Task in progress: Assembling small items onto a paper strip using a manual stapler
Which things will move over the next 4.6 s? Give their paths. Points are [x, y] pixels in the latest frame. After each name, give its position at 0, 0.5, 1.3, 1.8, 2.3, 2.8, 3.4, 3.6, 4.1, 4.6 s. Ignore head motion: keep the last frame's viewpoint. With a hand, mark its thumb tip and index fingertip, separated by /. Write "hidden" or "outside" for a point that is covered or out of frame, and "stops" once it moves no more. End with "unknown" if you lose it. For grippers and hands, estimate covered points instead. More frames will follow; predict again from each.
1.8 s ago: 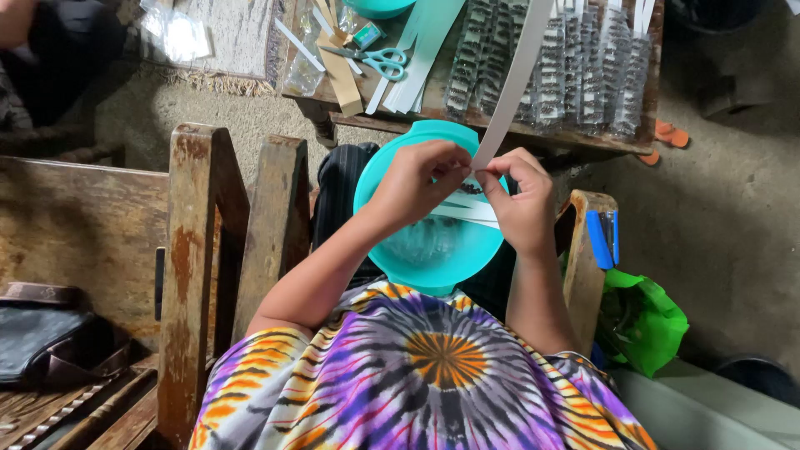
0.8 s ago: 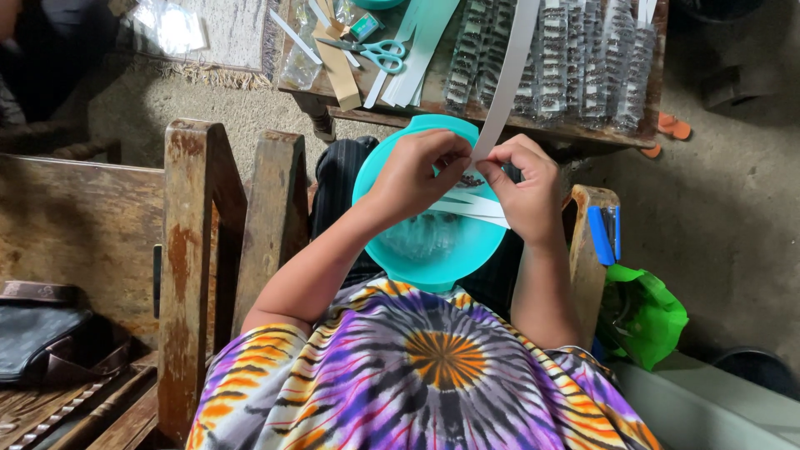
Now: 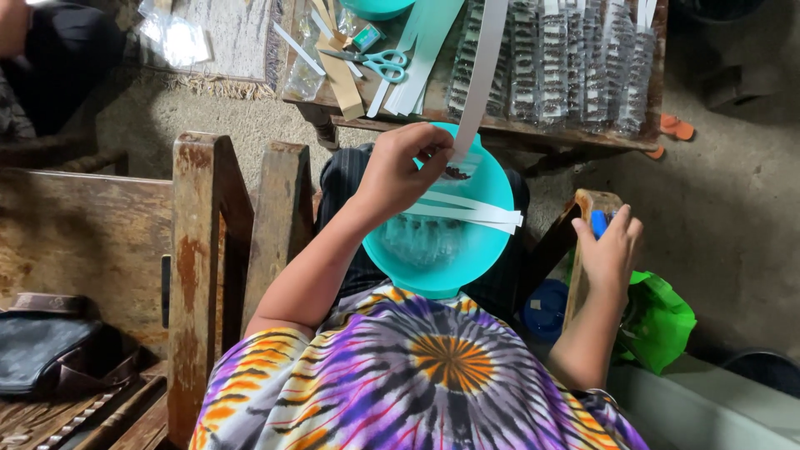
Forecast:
white paper strip with sachets attached: [472, 115] [466, 106] [472, 126] [474, 135] [500, 111] [519, 125] [535, 232] [534, 222] [497, 191] [505, 185]
blue stapler: [600, 225] [609, 229] [536, 176] [509, 176] [489, 166] [490, 176] [491, 218] [493, 233] [512, 228] [607, 211]
left hand: [446, 152]/[451, 147] [442, 155]/[445, 148] [444, 168]/[448, 162] [446, 168]/[446, 164] [461, 147]/[462, 143] [477, 204]/[477, 140] [486, 239]/[484, 198] [487, 258]/[485, 216] [456, 224]/[461, 213] [471, 216]/[473, 212]
right hand: [576, 222]/[627, 208] [590, 228]/[620, 226] [507, 183]/[538, 151] [476, 197]/[504, 146] [456, 185]/[478, 153] [452, 184]/[483, 161] [466, 226]/[482, 206] [467, 238]/[479, 224] [487, 239]/[507, 201] [597, 204]/[633, 193]

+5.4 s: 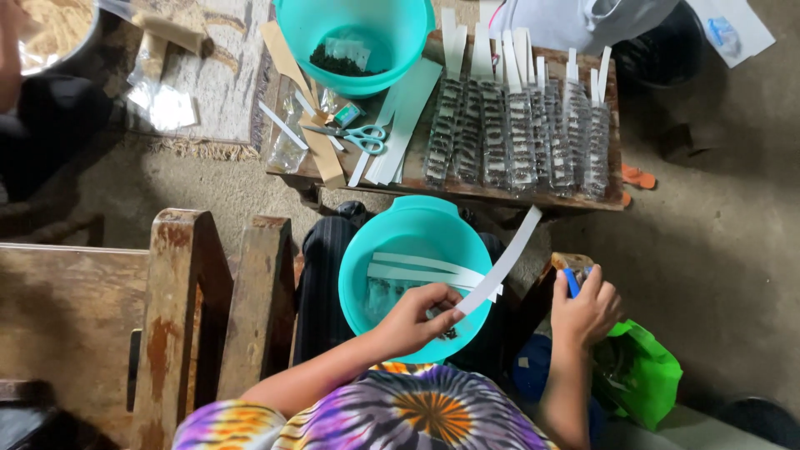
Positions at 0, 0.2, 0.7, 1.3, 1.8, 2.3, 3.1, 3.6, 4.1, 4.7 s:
white paper strip with sachets attached: [488, 285] [476, 275] [440, 219] [456, 227] [489, 207] [499, 216] [443, 219] [436, 222] stops
blue stapler: [575, 283] [580, 283] [586, 284] [587, 298] stops
left hand: [463, 315]/[463, 311] [447, 319]/[448, 313] [432, 269]/[432, 261] [464, 246]/[463, 243] [466, 259]/[464, 249] [434, 278]/[434, 254] [405, 285]/[400, 250] [378, 297]/[392, 293] [386, 297]/[385, 300] [382, 293]/[379, 300]
right hand: [560, 270]/[598, 267] [561, 274]/[612, 269] [565, 274]/[613, 278] [459, 292]/[485, 248] [470, 228]/[474, 231] [491, 218]/[500, 220] [456, 208]/[458, 207] [498, 244]/[496, 234] [523, 278]/[522, 273] [526, 284]/[525, 279]

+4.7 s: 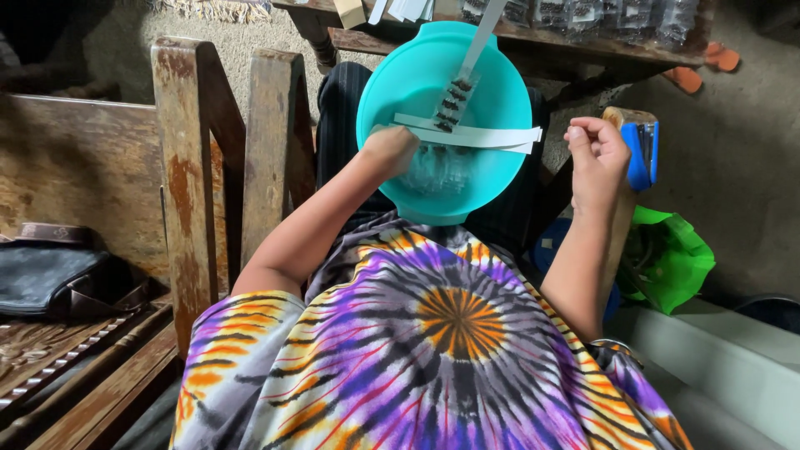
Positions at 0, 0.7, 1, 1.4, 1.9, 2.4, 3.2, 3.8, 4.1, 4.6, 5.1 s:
small clear sachet of dark bits: hidden hidden [455, 151] [489, 122] [495, 133] [488, 136] [479, 110] [478, 99] [469, 105] [471, 109] [477, 113]
left hand: [406, 152]/[403, 159] [411, 133]/[407, 142] [449, 144]/[444, 151] [432, 136]/[432, 135] [491, 131]/[492, 122] [482, 125]/[490, 89] [473, 107]/[473, 100] [476, 94]/[473, 86] [462, 101]/[458, 98] [463, 104]/[461, 100] [470, 112]/[466, 112]
right hand: [573, 126]/[573, 120] [529, 135]/[523, 126] [450, 156]/[447, 146] [502, 117]/[498, 117] [506, 122]/[503, 120] [499, 125]/[500, 124] [474, 112]/[477, 115] [461, 105]/[465, 103] [463, 110]/[466, 106] [467, 110]/[470, 111] [477, 121]/[480, 117]

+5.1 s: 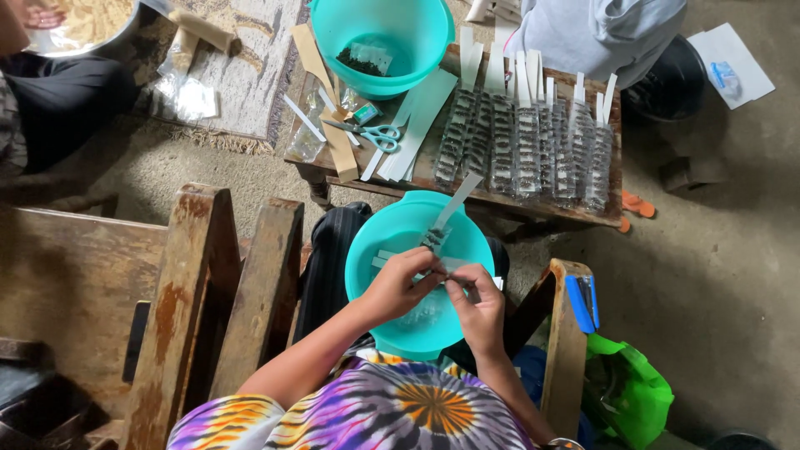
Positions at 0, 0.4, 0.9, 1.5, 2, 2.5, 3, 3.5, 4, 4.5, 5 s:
small clear sachet of dark bits: [448, 274] [449, 278] [454, 278] [453, 280] [457, 282] [447, 285] [463, 280] [466, 283] [471, 279] [473, 272] [467, 283]
left hand: [442, 273]/[439, 273] [444, 280]/[439, 280] [453, 284]/[455, 276] [447, 286]/[448, 271] [450, 285]/[451, 262] [448, 284]/[450, 258] [456, 276]/[439, 257] [467, 280]/[472, 275] [464, 271]/[472, 267] [459, 263]/[463, 266] [465, 264]/[470, 258]
right hand: [448, 279]/[450, 276] [449, 279]/[454, 282] [456, 282]/[459, 284] [451, 284]/[456, 285] [452, 284]/[456, 282] [446, 285]/[450, 284] [517, 254]/[533, 267] [480, 266]/[487, 272] [484, 273]/[492, 267] [485, 267]/[486, 268] [487, 270]/[494, 265]

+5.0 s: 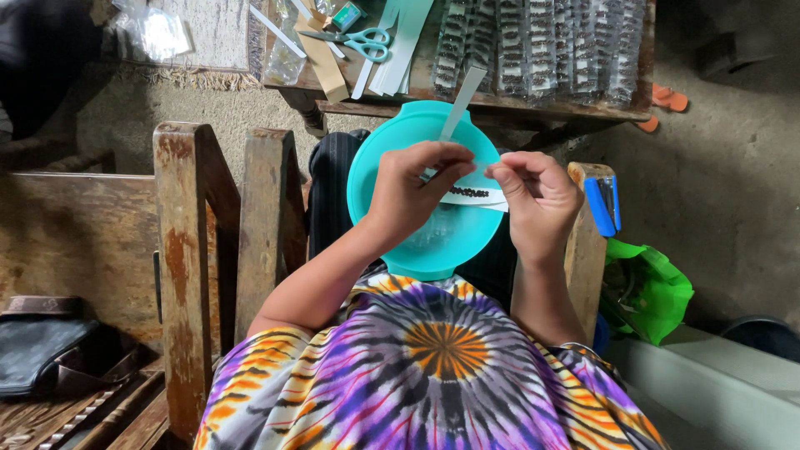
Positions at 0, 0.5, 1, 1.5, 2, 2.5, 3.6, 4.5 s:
small clear sachet of dark bits: [472, 184] [473, 187] [456, 188] [471, 196] [479, 210] [483, 231] [472, 212] [472, 224]
left hand: [469, 162]/[474, 154] [466, 174]/[473, 172] [443, 163]/[450, 165] [461, 181]/[462, 183] [471, 192]/[470, 197] [470, 227]/[494, 227] [463, 206]/[471, 203] [459, 208]/[464, 211]
right hand: [495, 167]/[502, 161] [478, 172]/[480, 172] [544, 155]/[534, 159] [480, 179]/[483, 181] [481, 192]/[484, 199] [494, 208]/[498, 213] [478, 205]/[488, 198] [478, 215]/[479, 208]

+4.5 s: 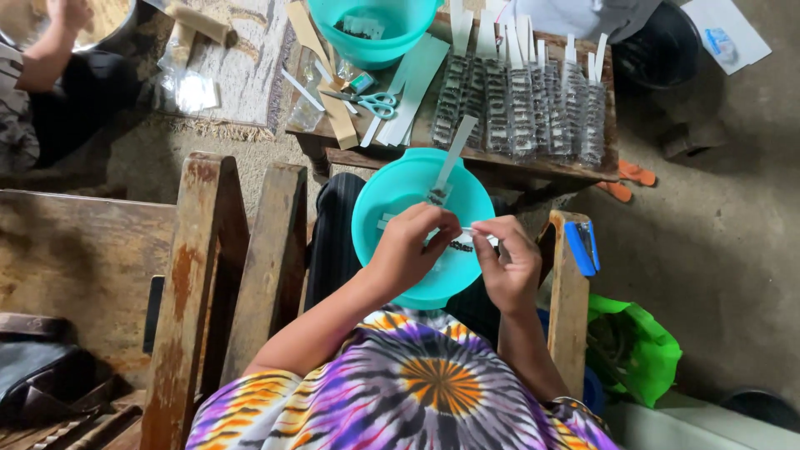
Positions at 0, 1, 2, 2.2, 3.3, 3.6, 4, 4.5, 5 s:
white paper strip with sachets attached: [448, 169] [448, 169] [448, 169] [448, 169] [448, 169] [448, 169] [457, 155] [511, 178] [522, 188]
small clear sachet of dark bits: [464, 241] [462, 239] [465, 247] [464, 251] [460, 262] [471, 250] [478, 235] [480, 220] [484, 229]
left hand: [453, 228]/[457, 229] [450, 237]/[453, 237] [452, 240]/[457, 227] [468, 254]/[470, 246] [459, 252]/[452, 253] [450, 200]/[454, 188] [453, 168]/[465, 159] [510, 185]/[519, 183] [525, 186]/[545, 181]
right hand: [470, 232]/[470, 226] [509, 227]/[502, 229] [472, 243]/[479, 249] [466, 245]/[473, 257] [465, 258]/[466, 255] [486, 251]/[488, 251] [495, 232]/[494, 232] [492, 214]/[491, 211] [502, 225]/[506, 218]

